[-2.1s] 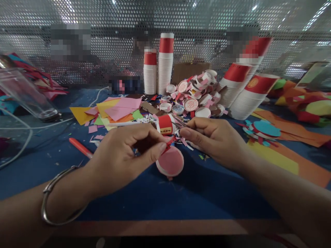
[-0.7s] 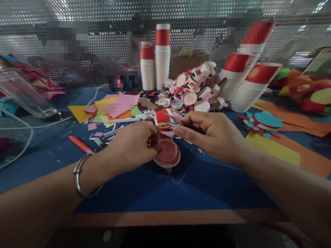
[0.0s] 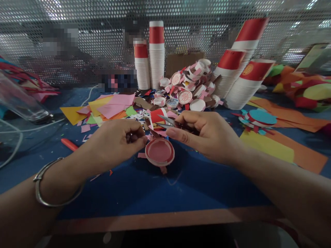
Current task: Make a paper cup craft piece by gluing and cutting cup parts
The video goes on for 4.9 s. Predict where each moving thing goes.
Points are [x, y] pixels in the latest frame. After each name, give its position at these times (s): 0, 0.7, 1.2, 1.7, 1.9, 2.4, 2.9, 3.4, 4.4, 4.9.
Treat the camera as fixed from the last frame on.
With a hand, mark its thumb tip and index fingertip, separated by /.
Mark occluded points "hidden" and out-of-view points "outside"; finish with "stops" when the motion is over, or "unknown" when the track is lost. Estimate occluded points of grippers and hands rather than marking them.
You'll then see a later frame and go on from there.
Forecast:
pink paper disc with white rim: [160, 153] [160, 153] [157, 156] [157, 156] [156, 156] [156, 156] [155, 158] [157, 164] [164, 155] [155, 144]
thin red and white paper ring: [159, 150] [160, 152] [157, 153] [155, 155] [154, 155] [155, 155] [154, 158] [156, 162] [163, 154] [154, 143]
small metal thread snips: [172, 123] [171, 124] [171, 124] [172, 124] [172, 125] [172, 125] [170, 133] [168, 140] [170, 132] [170, 136]
left hand: [143, 139]/[139, 144] [151, 145]/[148, 149] [154, 142]/[156, 142] [144, 143]/[143, 144] [143, 144]/[142, 144] [143, 149]/[142, 151] [143, 155]/[139, 153] [149, 162]/[146, 154] [166, 178]/[171, 142] [158, 163]/[160, 135]
right hand: [163, 136]/[178, 137] [163, 138]/[177, 137] [162, 138]/[178, 137] [163, 139]/[178, 137] [163, 139]/[178, 137] [162, 139]/[178, 136] [160, 142]/[175, 143] [161, 149]/[172, 150] [167, 142]/[172, 143] [159, 147]/[167, 144]

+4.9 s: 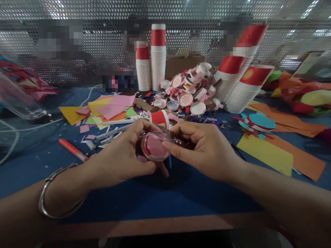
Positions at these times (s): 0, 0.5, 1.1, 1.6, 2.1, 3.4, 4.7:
pink paper disc with white rim: [156, 147] [154, 149] [154, 153] [155, 150] [156, 147] [158, 150] [160, 168]
thin red and white paper ring: [156, 147] [155, 151] [154, 154] [156, 152] [156, 148] [158, 152] [159, 154]
small metal thread snips: [172, 139] [164, 147] [161, 150] [162, 148] [173, 130] [165, 146] [166, 158]
left hand: [159, 166]/[161, 138] [163, 171]/[162, 143] [167, 170]/[165, 153] [164, 169]/[168, 143] [160, 166]/[161, 133] [166, 174]/[167, 137] [164, 183]/[168, 154]
right hand: [160, 150]/[169, 147] [153, 163]/[155, 159] [155, 163]/[160, 164] [158, 161]/[158, 162] [164, 141]/[168, 142] [155, 159]/[161, 163] [161, 178]/[167, 175]

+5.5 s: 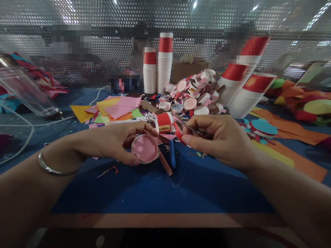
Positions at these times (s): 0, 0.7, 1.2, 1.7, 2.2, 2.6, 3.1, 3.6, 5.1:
red and white cut paper cup section: [164, 123] [164, 122] [145, 100] [129, 96] [142, 104] [155, 111] [151, 109] [144, 104] [145, 105]
pink paper disc with white rim: [145, 149] [136, 154] stops
thin red and white paper ring: [178, 131] [179, 150] [179, 150] [179, 150] hidden hidden hidden hidden hidden
small metal thread snips: [189, 128] [187, 124] [182, 135] [179, 133] [167, 113] [173, 112] [172, 111] [156, 119] [157, 120]
left hand: [142, 163]/[159, 140] [162, 123]/[159, 127] [142, 102]/[141, 103] [126, 98]/[120, 99] [145, 117]/[139, 122] [156, 124]/[153, 129] [153, 119]/[146, 123] [147, 114]/[140, 119] [148, 120]/[144, 124]
right hand: [181, 138]/[188, 144] [181, 132]/[190, 136] [177, 141]/[183, 141] [177, 138]/[183, 141] [161, 112]/[164, 117] [163, 114]/[166, 118] [162, 113]/[164, 118] [155, 116]/[165, 134] [155, 116]/[162, 133]

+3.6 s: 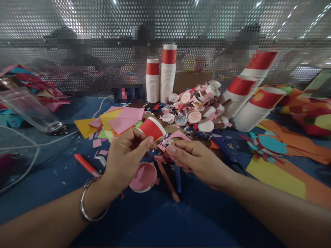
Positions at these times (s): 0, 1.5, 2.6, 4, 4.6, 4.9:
red and white cut paper cup section: [152, 130] [154, 131] [157, 129] [160, 132] [154, 131] [162, 137]
small metal thread snips: [165, 148] [166, 149] [167, 141] [173, 142] [170, 144] hidden
left hand: [154, 138]/[147, 143] [156, 144]/[151, 149] [157, 139]/[153, 143] [157, 140]/[152, 143] [151, 132]/[152, 131] [156, 136]/[158, 135]
right hand: [165, 148]/[174, 162] [166, 148]/[172, 161] [166, 138]/[171, 159] [171, 134]/[176, 154] [171, 140]/[175, 157] [168, 142]/[173, 160]

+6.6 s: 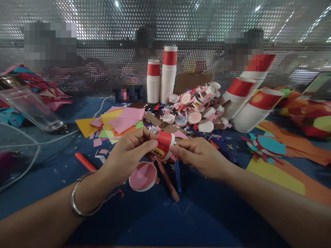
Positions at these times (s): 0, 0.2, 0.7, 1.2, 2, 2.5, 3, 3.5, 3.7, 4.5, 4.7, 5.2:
red and white cut paper cup section: [164, 145] [164, 144] [165, 145] [163, 136] [156, 126] [159, 127] [156, 125] [157, 126] [158, 126] [162, 133] [162, 133] [158, 133]
small metal thread snips: hidden hidden hidden hidden [176, 136] [169, 142] [168, 140] [168, 141] [168, 141] hidden hidden hidden
left hand: [160, 141]/[157, 142] [160, 141]/[157, 142] [162, 141]/[157, 142] [158, 141]/[153, 141] [155, 135]/[150, 136] [159, 136]/[154, 137] [160, 136]/[152, 139] [163, 138]/[155, 140] [162, 138]/[157, 139] [168, 145]/[158, 149] [167, 145]/[159, 149] [160, 137]/[153, 142]
right hand: [168, 148]/[179, 164] [168, 149]/[180, 164] [168, 148]/[181, 163] [170, 143]/[180, 159] [172, 141]/[178, 153] [163, 149]/[171, 158] [163, 148]/[172, 158] [164, 148]/[174, 159] [164, 148]/[172, 159] [165, 149]/[177, 164] [166, 147]/[180, 163] [166, 145]/[179, 162]

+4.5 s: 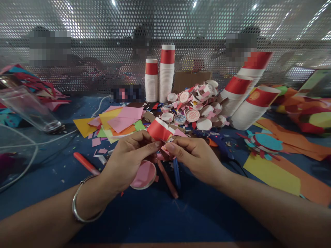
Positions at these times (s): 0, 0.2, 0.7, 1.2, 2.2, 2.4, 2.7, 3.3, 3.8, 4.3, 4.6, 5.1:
left hand: [166, 142]/[157, 147] [166, 142]/[157, 147] [158, 135]/[151, 140] [161, 135]/[153, 141] [161, 138]/[157, 144] [162, 138]/[155, 143] [165, 139]/[158, 145] [159, 134]/[157, 145] [163, 140]/[156, 146] [163, 141]/[159, 150] [154, 131]/[154, 137] [160, 137]/[154, 146]
right hand: [163, 146]/[175, 161] [164, 144]/[179, 161] stops

